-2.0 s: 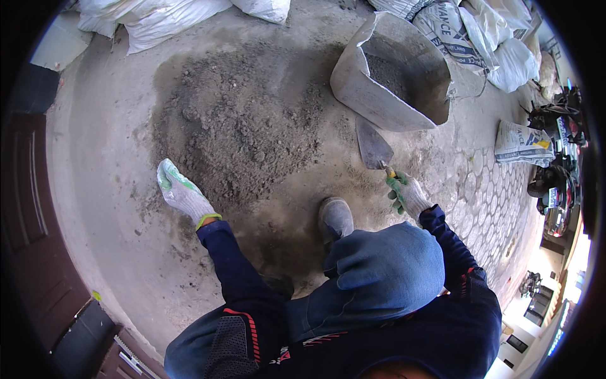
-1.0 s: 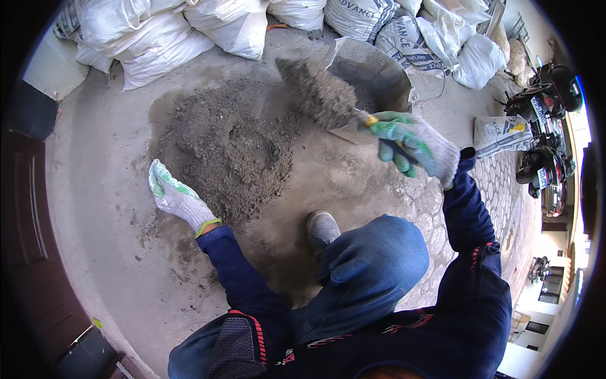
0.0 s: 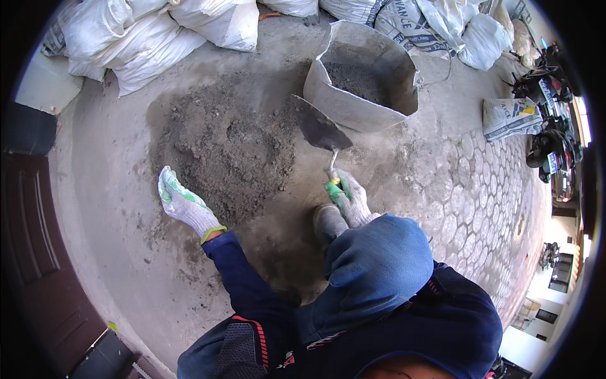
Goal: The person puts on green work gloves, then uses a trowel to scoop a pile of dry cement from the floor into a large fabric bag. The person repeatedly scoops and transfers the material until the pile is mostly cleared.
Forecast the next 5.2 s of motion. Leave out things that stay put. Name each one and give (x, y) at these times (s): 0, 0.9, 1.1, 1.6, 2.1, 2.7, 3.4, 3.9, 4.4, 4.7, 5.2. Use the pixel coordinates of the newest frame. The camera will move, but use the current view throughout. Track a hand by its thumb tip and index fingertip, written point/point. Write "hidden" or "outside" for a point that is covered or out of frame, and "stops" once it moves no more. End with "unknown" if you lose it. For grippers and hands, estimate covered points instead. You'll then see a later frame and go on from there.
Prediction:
metal trowel with yellow and black handle: (326, 134) (312, 127) (297, 142) (310, 138) (300, 183) (273, 179) (404, 70) (270, 242) (252, 176) (236, 237) (246, 198)
left hand: (166, 176)/(165, 169) (167, 182)/(164, 174) (166, 182)/(161, 175) (170, 195)/(168, 191) (211, 179)/(195, 183) (169, 188)/(161, 189) (169, 180)/(162, 181) (137, 220)/(131, 219) (142, 248)/(135, 243) (147, 261)/(139, 259) (145, 261)/(135, 257)
right hand: (325, 189)/(329, 176) (292, 145)/(290, 157) (279, 167)/(281, 181) (320, 179)/(312, 179) (313, 194)/(315, 193) (286, 186)/(286, 181) (407, 116)/(416, 96) (299, 234)/(295, 234) (271, 160)/(273, 162) (255, 226)/(256, 232) (275, 188)/(270, 190)

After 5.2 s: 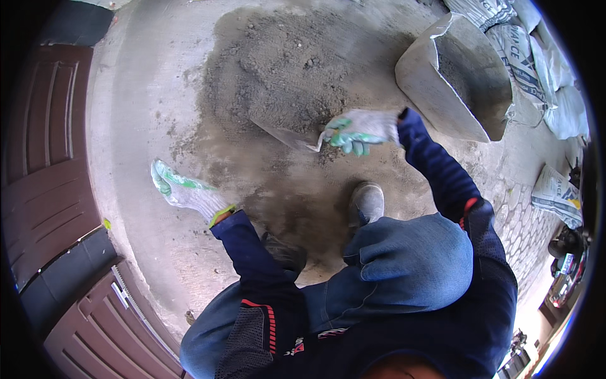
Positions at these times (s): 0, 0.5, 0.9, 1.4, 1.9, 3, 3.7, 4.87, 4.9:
metal trowel with yellow and black handle: (298, 142) (370, 157) (318, 94) (412, 75) (429, 84) (287, 160) (271, 114) (215, 132) (217, 131)
left hand: (163, 172)/(154, 165) (191, 129)/(183, 124) (181, 147)/(173, 138) (213, 85)/(208, 74) (190, 105)/(187, 95) (173, 147)/(171, 134) (211, 123)/(223, 122) (233, 132)/(230, 135) (241, 128)/(238, 131)
right hand: (334, 145)/(327, 144) (401, 162)/(411, 157) (324, 105)/(327, 97) (443, 108)/(433, 98) (457, 134)/(434, 126) (329, 171)/(333, 161) (306, 122)/(301, 136) (337, 181)/(337, 163) (335, 179)/(335, 162)

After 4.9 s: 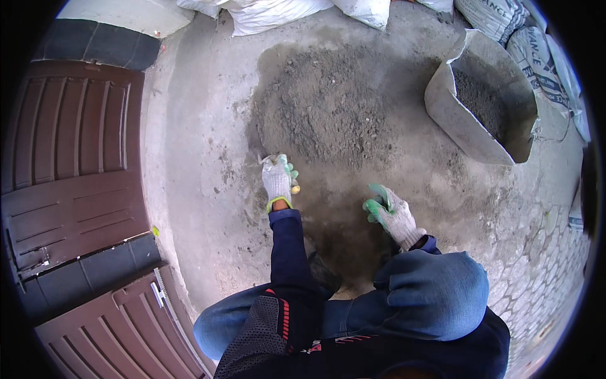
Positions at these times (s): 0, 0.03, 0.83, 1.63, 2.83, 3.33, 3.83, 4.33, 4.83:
metal trowel with yellow and black handle: (262, 157) (264, 157) (372, 109) (378, 91) (363, 117) (497, 90) (540, 105) (415, 79) (390, 61)
left hand: (278, 158)/(276, 161) (286, 155)/(284, 157) (397, 156)/(403, 150) (287, 136)/(289, 130) (257, 136)/(255, 126) (270, 127)/(269, 117) (266, 130)/(265, 120) (264, 139)/(263, 129) (264, 142)/(264, 133)
right hand: (369, 206)/(372, 189) (367, 204)/(369, 188) (398, 172)/(386, 171) (379, 131)/(385, 118) (369, 130)/(370, 135) (530, 139)/(518, 128) (505, 164)/(520, 150) (409, 115)/(420, 111) (392, 101)/(397, 94)

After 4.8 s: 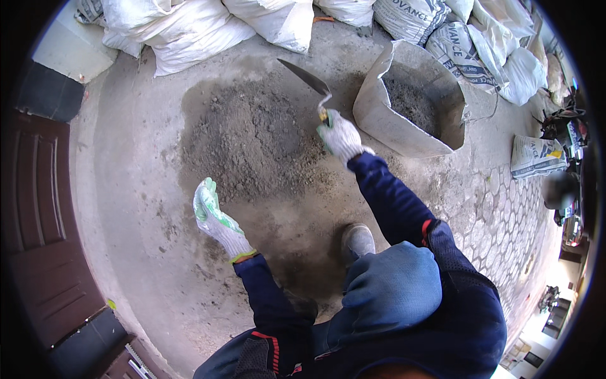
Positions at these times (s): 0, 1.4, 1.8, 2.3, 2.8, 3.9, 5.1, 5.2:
metal trowel with yellow and black handle: (316, 86) (306, 172) (302, 148) (452, 94) (370, 147) (288, 164) (340, 127) (340, 119)
left hand: (204, 194)/(201, 183) (204, 189)/(201, 179) (199, 188)/(196, 176) (209, 180)/(205, 168) (213, 181)/(205, 177) (198, 192)/(191, 185) stops
right hand: (323, 126)/(326, 117) (313, 184)/(314, 185) (314, 165)/(316, 168) (464, 140)/(465, 124) (396, 207)/(396, 185) (304, 176)/(301, 173) (350, 171)/(355, 161) (347, 160)/(354, 152)

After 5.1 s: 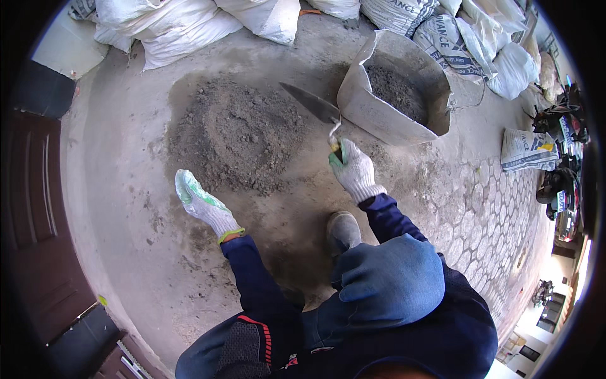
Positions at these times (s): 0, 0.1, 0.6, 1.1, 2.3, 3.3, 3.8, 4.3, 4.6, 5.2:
metal trowel with yellow and black handle: (323, 111) (323, 104) (287, 122) (227, 57) (359, 156) (364, 91) (461, 79) (346, 135) (284, 139) (291, 103)
left hand: (186, 179)/(177, 173) (186, 180)/(177, 174) (180, 187)/(172, 182) (180, 202)/(175, 195) (216, 160)/(204, 159) (201, 156)/(192, 148) (199, 159)/(188, 153) (193, 168)/(184, 163) (189, 176)/(182, 169) (189, 169)/(181, 161)
right hand: (333, 155)/(339, 145) (331, 144)/(338, 136) (308, 160)/(308, 142) (251, 74)/(256, 67) (368, 187)/(368, 185) (407, 120)/(390, 123) (448, 131)/(459, 116) (356, 162)/(356, 163) (289, 148)/(291, 152) (328, 123)/(319, 118)

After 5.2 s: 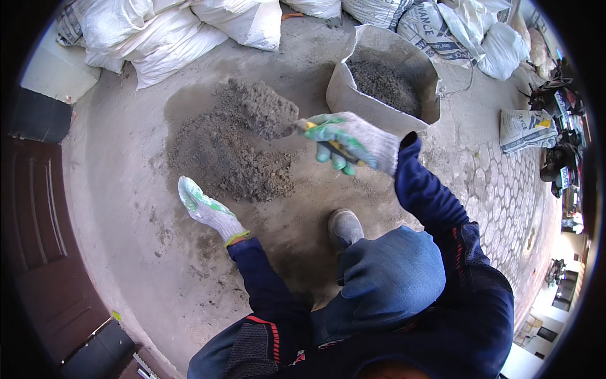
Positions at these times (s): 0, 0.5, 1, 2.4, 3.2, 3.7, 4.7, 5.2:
metal trowel with yellow and black handle: (279, 117) (422, 83) (310, 200) (365, 70) (293, 228) (224, 181) (164, 253) (169, 289)
left hand: (189, 188)/(181, 180) (192, 183)/(184, 178) (182, 195)/(175, 190) (177, 192)/(172, 184) (162, 286)/(155, 280) (101, 292)/(96, 283) (165, 275)/(169, 276) (190, 284)/(201, 287)
right hand: (316, 133)/(309, 127) (434, 118)/(442, 99) (355, 199)/(351, 187) (397, 89)/(398, 95) (318, 217)/(321, 204) (257, 184)/(265, 195) (205, 264)/(193, 249) (259, 255)/(252, 232)

